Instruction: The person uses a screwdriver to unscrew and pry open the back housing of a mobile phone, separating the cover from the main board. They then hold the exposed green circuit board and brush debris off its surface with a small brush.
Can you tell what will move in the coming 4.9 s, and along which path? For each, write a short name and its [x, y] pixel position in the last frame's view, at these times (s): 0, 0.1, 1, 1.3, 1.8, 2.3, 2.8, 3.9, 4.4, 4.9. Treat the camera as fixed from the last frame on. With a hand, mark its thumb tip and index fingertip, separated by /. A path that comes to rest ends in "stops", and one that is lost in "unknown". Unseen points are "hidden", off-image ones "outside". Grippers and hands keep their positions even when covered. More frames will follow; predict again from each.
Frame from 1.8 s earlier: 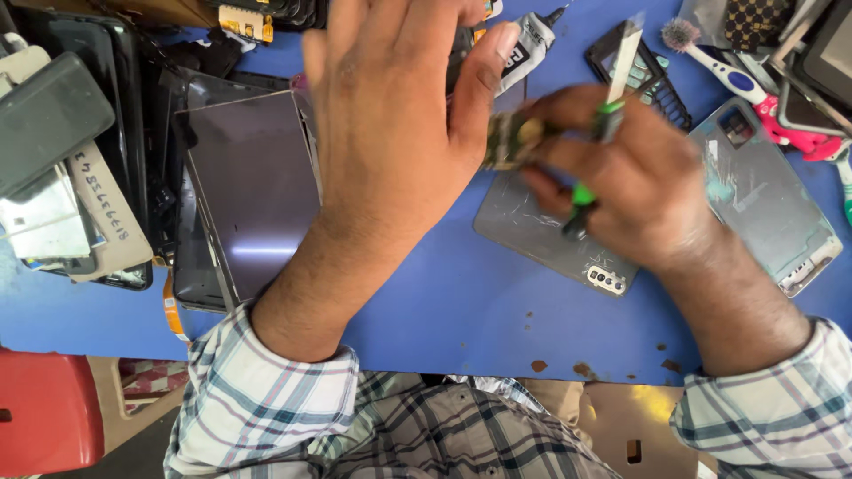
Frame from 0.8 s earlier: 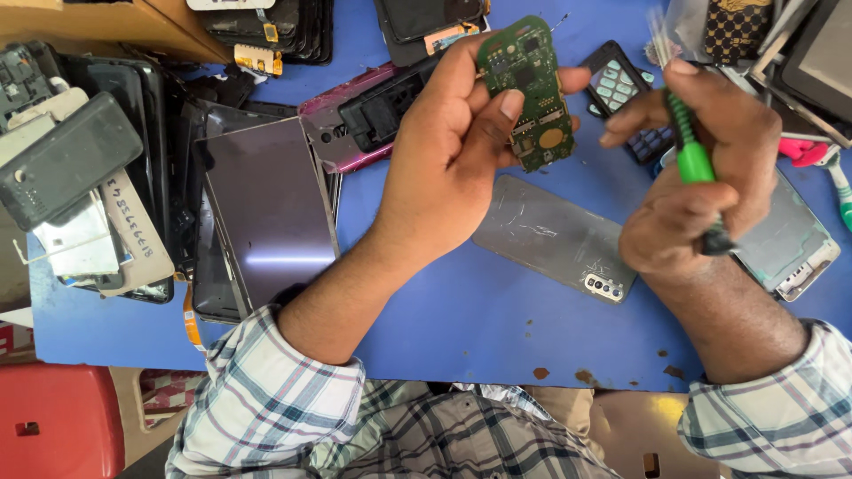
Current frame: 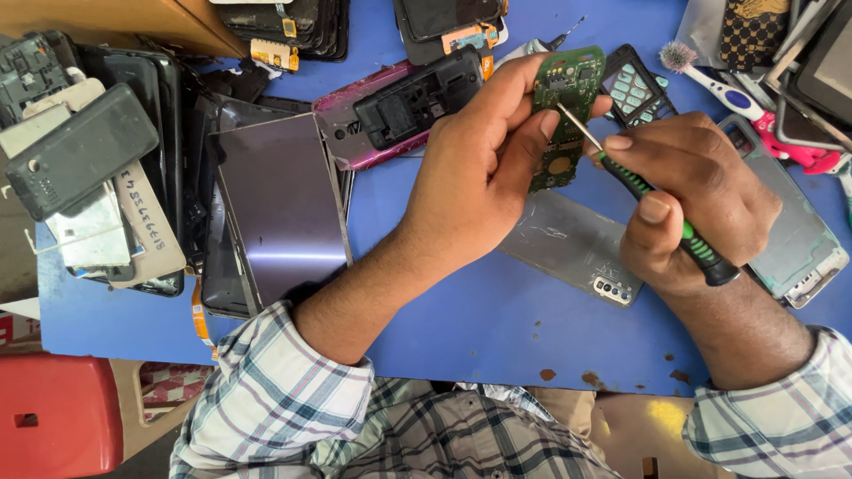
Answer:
green circuit board: [562, 117] [561, 117] [489, 93] [508, 100] [516, 89] [494, 75] [484, 70] stops
green and black screwdriver: [646, 194] [641, 200] [667, 160] [649, 175] [675, 181] [632, 219] [598, 236] [604, 231] [612, 216] [634, 223]
left hand: [553, 115]/[565, 65] [552, 113]/[569, 58] [476, 68]/[527, 26] [463, 38]/[580, 48] [474, 52]/[560, 42] [439, 45]/[529, 22] [426, 39]/[517, 29] [428, 36]/[524, 27] [435, 37]/[531, 23] [435, 35]/[532, 26]
right hand: [651, 189]/[627, 145] [642, 187]/[628, 147] [648, 180]/[687, 123] [622, 185]/[657, 128] [660, 214]/[698, 138] [601, 216]/[640, 176] [566, 208]/[581, 195] [570, 197]/[584, 187] [577, 192]/[575, 178] [604, 195]/[599, 182]

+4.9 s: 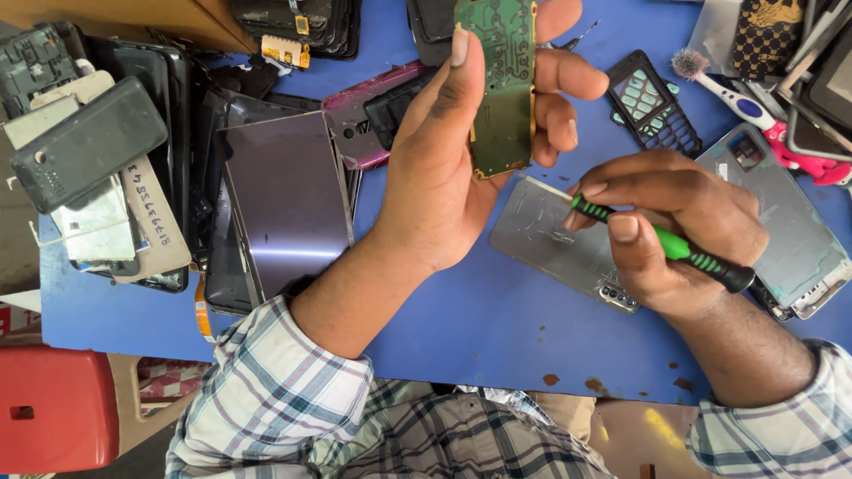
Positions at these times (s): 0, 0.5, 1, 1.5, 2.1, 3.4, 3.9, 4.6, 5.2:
green circuit board: [499, 82] [499, 64] [570, 118] [586, 140] [587, 155] [548, 99] [523, 68] [511, 65] [509, 65]
green and black screwdriver: [646, 234] [690, 148] [712, 149] [720, 154] [724, 156] [684, 203] [674, 206] [662, 211] [664, 209]
left hand: [451, 40]/[548, 33] [480, 63]/[517, 17] [598, 144]/[611, 105] [616, 169]/[629, 122] [625, 181]/[638, 129] [547, 83]/[575, 66] [577, 120]/[589, 75] [548, 99]/[570, 77] [549, 99]/[565, 77]
right hand: [617, 205]/[610, 191] [656, 172]/[667, 121] [653, 139]/[663, 140] [670, 131]/[676, 135] [671, 130]/[677, 142] [655, 175]/[687, 131] [628, 163]/[662, 137] [619, 158]/[638, 143] [613, 167]/[634, 150]

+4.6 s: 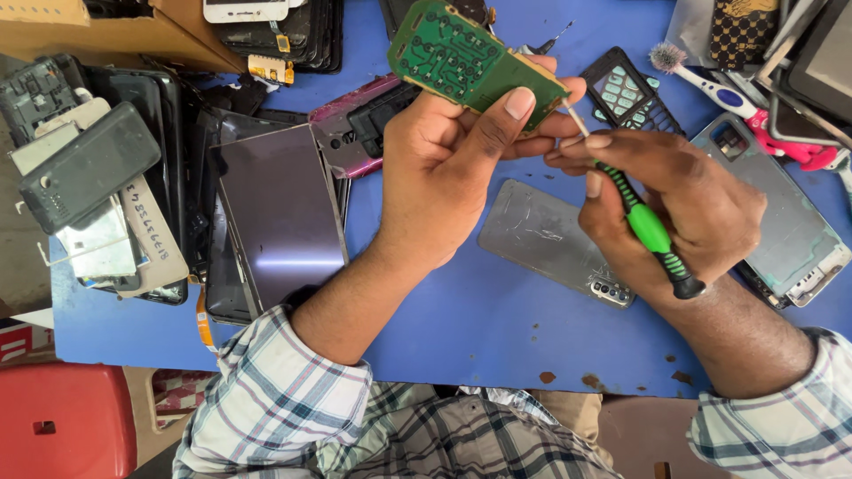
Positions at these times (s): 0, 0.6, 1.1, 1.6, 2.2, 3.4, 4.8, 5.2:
green circuit board: [477, 69] [475, 69] [474, 70] [477, 70] [474, 71] [475, 90] [479, 110] [474, 108]
green and black screwdriver: [632, 204] [634, 201] [632, 202] [631, 204] [617, 207] [613, 202] [645, 227] [613, 212]
left hand: [513, 100]/[536, 77] [515, 100]/[532, 77] [512, 101]/[531, 81] [514, 102]/[533, 80] [513, 103]/[534, 80] [513, 103]/[541, 104] [531, 115]/[536, 99] [525, 114]/[530, 99]
right hand: [589, 154]/[603, 138] [585, 162]/[601, 145] [585, 161]/[601, 148] [590, 157]/[606, 146] [578, 166]/[596, 146] [573, 162]/[587, 142] [598, 164]/[597, 141] [558, 162]/[579, 145]

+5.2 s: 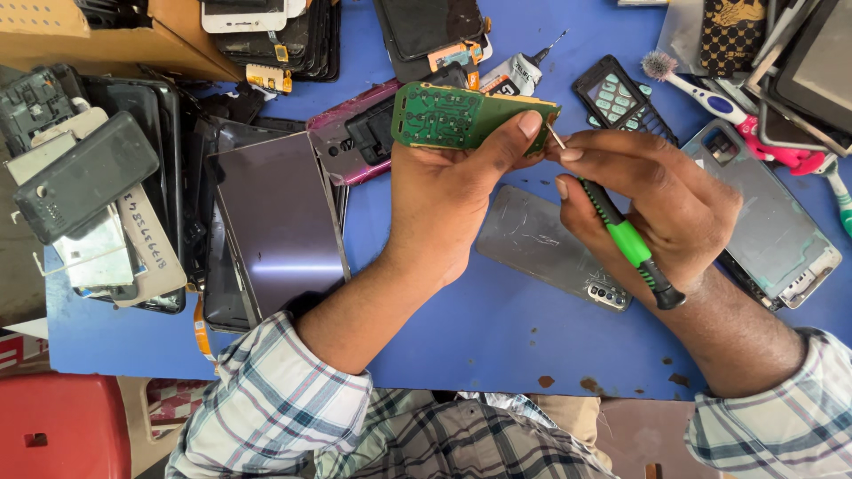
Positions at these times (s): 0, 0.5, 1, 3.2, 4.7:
green circuit board: [474, 118] [478, 122] [473, 122] [500, 182] [516, 154]
green and black screwdriver: [612, 221] [625, 217] [626, 220] [616, 201] [638, 165]
left hand: [525, 124]/[529, 110] [530, 126]/[533, 116] [526, 122]/[529, 117] [562, 162]/[559, 144] [552, 151]/[561, 138]
right hand: [558, 171]/[578, 155] [571, 158]/[582, 145] [571, 165]/[587, 152] [593, 185]/[609, 142] [586, 143]/[586, 136]

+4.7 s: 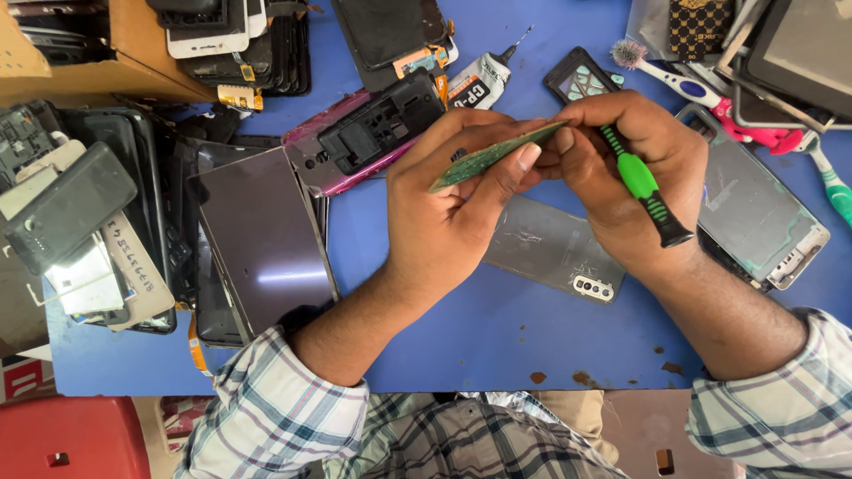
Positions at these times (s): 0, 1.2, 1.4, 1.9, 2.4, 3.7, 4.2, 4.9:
left hand: [528, 149]/[538, 136] [518, 148]/[521, 134] [516, 147]/[521, 135] [528, 154]/[538, 132] [540, 165]/[544, 139] [527, 153]/[535, 141] [531, 155]/[537, 141] [534, 153]/[541, 133]

